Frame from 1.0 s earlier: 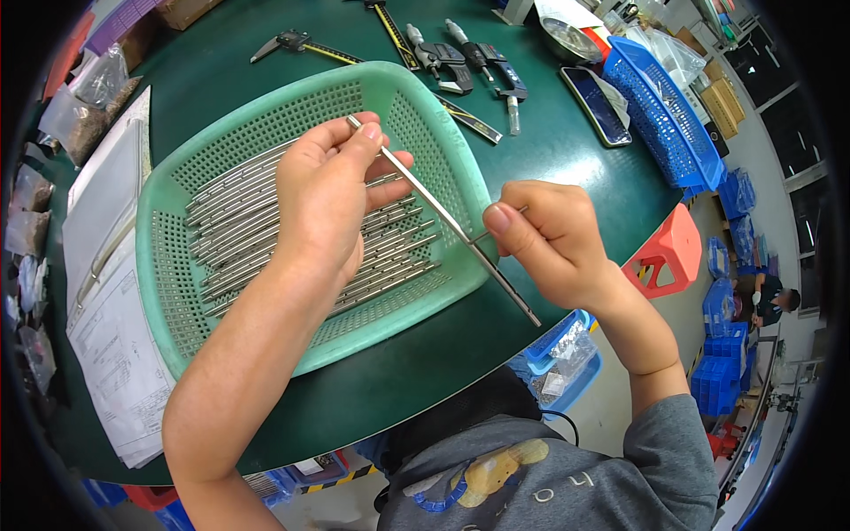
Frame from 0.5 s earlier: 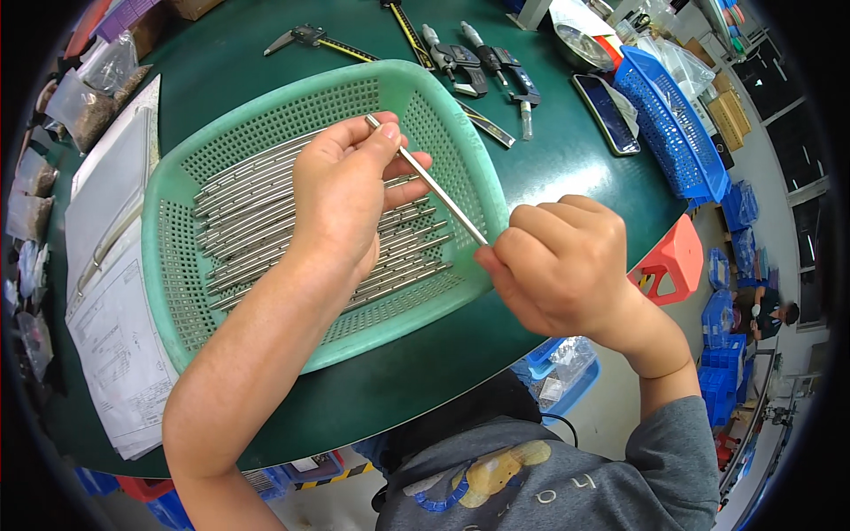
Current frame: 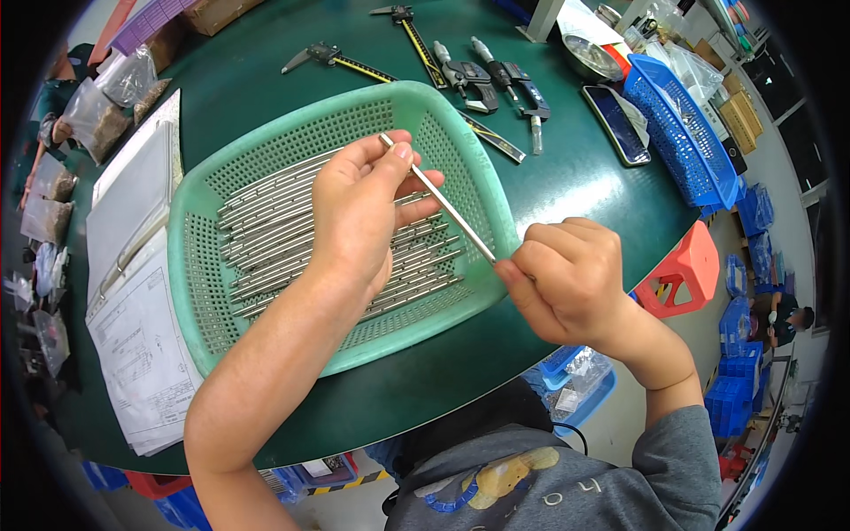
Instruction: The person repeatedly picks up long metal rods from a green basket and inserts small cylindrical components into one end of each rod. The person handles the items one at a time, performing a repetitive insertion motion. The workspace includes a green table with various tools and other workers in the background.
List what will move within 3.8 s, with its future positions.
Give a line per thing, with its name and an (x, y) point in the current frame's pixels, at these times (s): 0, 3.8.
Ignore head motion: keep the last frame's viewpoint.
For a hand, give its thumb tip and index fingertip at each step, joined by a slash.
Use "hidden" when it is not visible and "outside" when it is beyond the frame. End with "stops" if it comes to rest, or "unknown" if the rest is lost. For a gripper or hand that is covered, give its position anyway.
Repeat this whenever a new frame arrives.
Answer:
left hand: (407, 144)/(412, 141) (446, 139)/(453, 137)

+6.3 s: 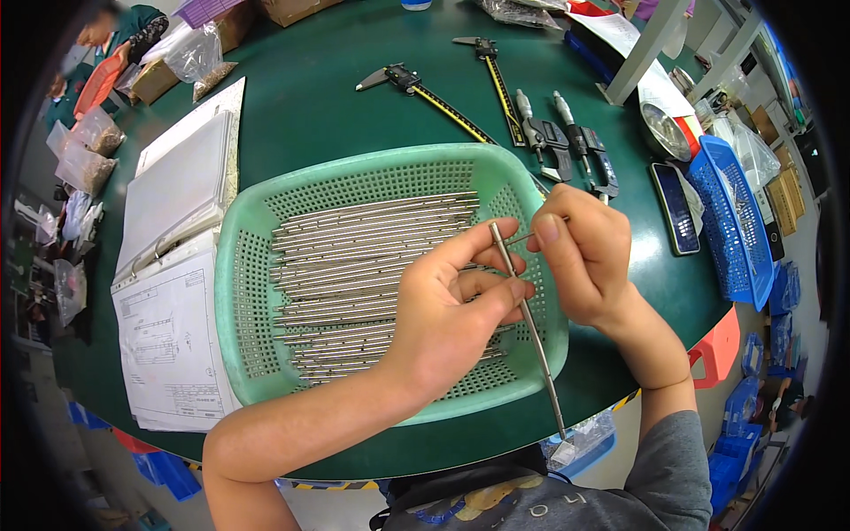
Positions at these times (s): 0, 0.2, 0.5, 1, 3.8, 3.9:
long steel rod with cross holes: (534, 332) (537, 334) (541, 338) (412, 163) hidden hidden
thin metal gauge pin: (523, 238) (522, 238) (530, 238) (649, 176) hidden hidden
left hand: (523, 287)/(516, 229) (523, 287)/(515, 230) (529, 289)/(522, 232) (329, 135)/(303, 113) (473, 228)/(470, 216) (470, 228)/(468, 215)
right hand: (538, 221)/(545, 236) (535, 226)/(541, 238) (538, 227)/(544, 240) (688, 174)/(647, 179) (513, 230)/(520, 243) (510, 230)/(518, 243)

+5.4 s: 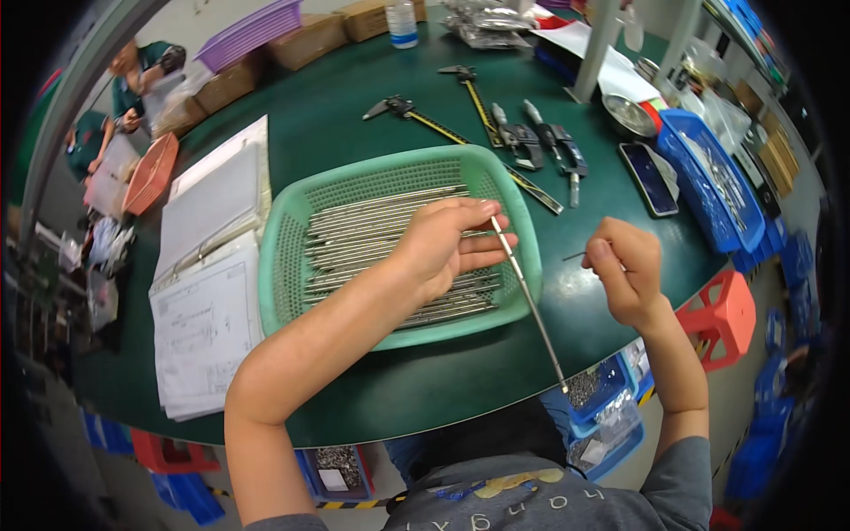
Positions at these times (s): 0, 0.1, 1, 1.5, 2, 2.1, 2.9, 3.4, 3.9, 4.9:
long steel rod with cross holes: (533, 305) (530, 313) (518, 323) (525, 323) (530, 316) (531, 316) (533, 322) (534, 321) (530, 317) (527, 316)
thin metal gauge pin: (578, 255) (594, 268) hidden hidden (507, 229) (506, 225) (508, 241) (508, 251) (506, 252) (518, 276)
left hand: (490, 200)/(498, 207) (491, 210)/(497, 217) (472, 219)/(484, 233) (474, 216)/(490, 230) (485, 219)/(499, 236) (488, 220)/(500, 238) (491, 229)/(503, 248) (492, 227)/(508, 241) stops
right hand: (599, 242)/(599, 259) (610, 260)/(610, 281) (663, 519)/(639, 506) (651, 509)/(635, 495) (517, 220)/(522, 227) (514, 217)/(519, 224) (504, 225)/(516, 234) (515, 238)/(531, 246) (513, 241)/(529, 250) (524, 271)/(537, 275)

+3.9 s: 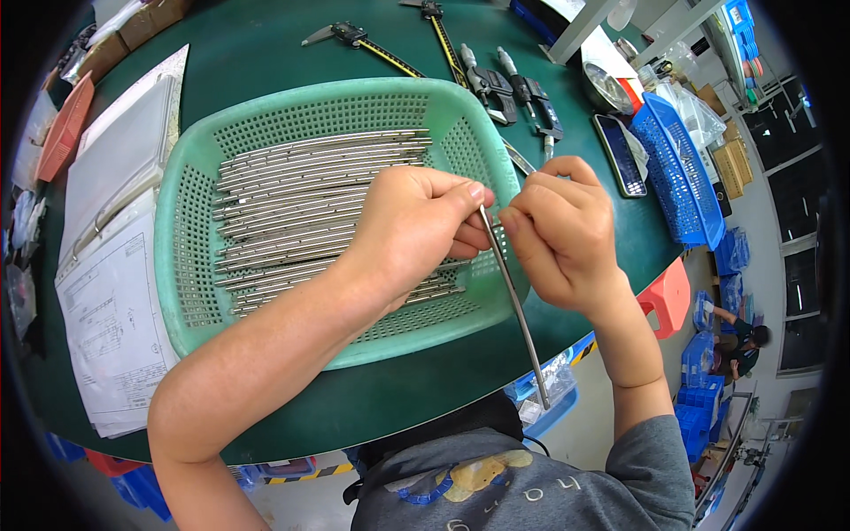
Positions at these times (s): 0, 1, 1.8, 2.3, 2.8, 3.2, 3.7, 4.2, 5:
long steel rod with cross holes: (518, 307) (515, 306) (516, 310) (509, 276) (504, 268) (503, 269) (500, 264) (499, 268) (316, 139)
thin metal gauge pin: (498, 224) (509, 257) (518, 284) (550, 329) (555, 339) (549, 345) (561, 354) (556, 358) (559, 159)
left hand: (478, 185)/(494, 206) (483, 185)/(488, 205) (477, 186)/(484, 203) (456, 149)/(463, 164) (448, 143)/(453, 154) (449, 143)/(456, 153) (442, 135)/(452, 147) (441, 140)/(448, 151) (208, 147)/(222, 146)
right hand: (509, 211)/(529, 226) (516, 251)/(535, 258) (529, 274)/(543, 281) (560, 320)/(576, 328) (568, 339)/(577, 345) (552, 347)/(573, 349) (567, 356)/(584, 360) (561, 361)/(583, 363) (579, 144)/(566, 176)

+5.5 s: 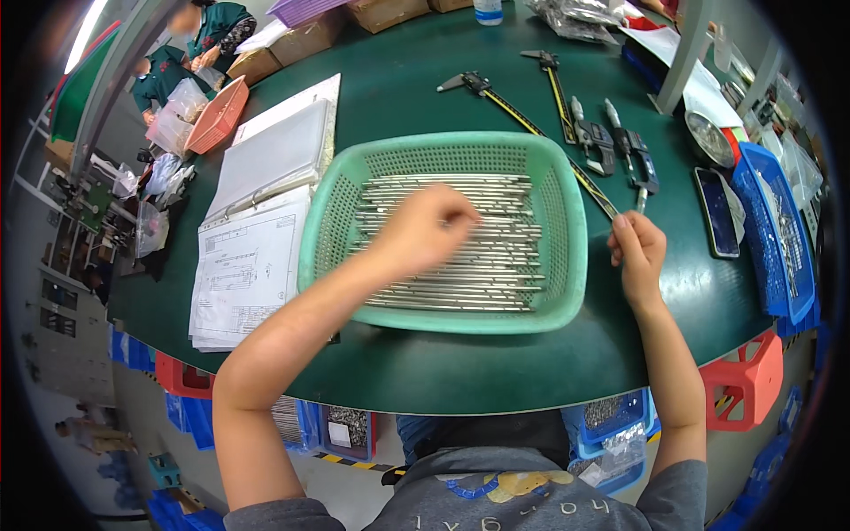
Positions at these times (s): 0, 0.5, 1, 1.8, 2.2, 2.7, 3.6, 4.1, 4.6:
long steel rod with cross holes: hidden hidden hidden hidden hidden (526, 268) (565, 342) (561, 364) (557, 367)
thin metal gauge pin: (606, 219) hidden hidden hidden hidden hidden (599, 237) (579, 262) hidden
left hand: (463, 226)/(467, 217) (521, 266)/(519, 263) (512, 260)/(510, 255) (488, 250)/(496, 237) (453, 194)/(449, 182) (502, 131)/(507, 137) (557, 227)/(557, 238) (567, 247)/(565, 260) (558, 250)/(560, 261)
right hand: (620, 216)/(616, 241) (627, 217)/(625, 240) (629, 216)/(628, 237) (603, 218)/(592, 204) (595, 208)/(587, 205) (594, 211)/(587, 199) (613, 231)/(610, 219) (593, 261)/(592, 251) (583, 260)/(582, 257)

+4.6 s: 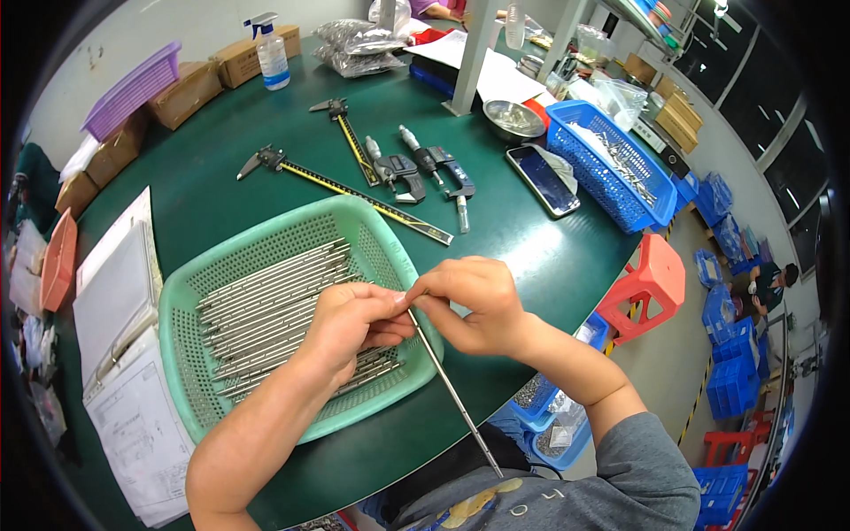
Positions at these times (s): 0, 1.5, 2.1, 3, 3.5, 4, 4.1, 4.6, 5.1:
long steel rod with cross holes: (454, 396) (456, 395) (465, 390) (472, 280) (466, 329) (467, 334) (466, 336) (477, 364) (477, 374)
thin metal gauge pin: hidden (428, 321) hidden hidden hidden hidden hidden hidden (440, 296)
left hand: (398, 296)/(405, 304) (413, 294)/(413, 305) (419, 288)/(418, 296) (449, 258)/(448, 259) (431, 285)/(430, 291) (432, 285)/(426, 293) stops
right hand: (425, 297)/(422, 296) (443, 311)/(449, 313) (442, 308)/(456, 315) (433, 287)/(444, 285) (438, 294)/(447, 289) (453, 286)/(462, 288) (454, 280)/(464, 285) (451, 289)/(463, 296) (449, 290)/(462, 298)

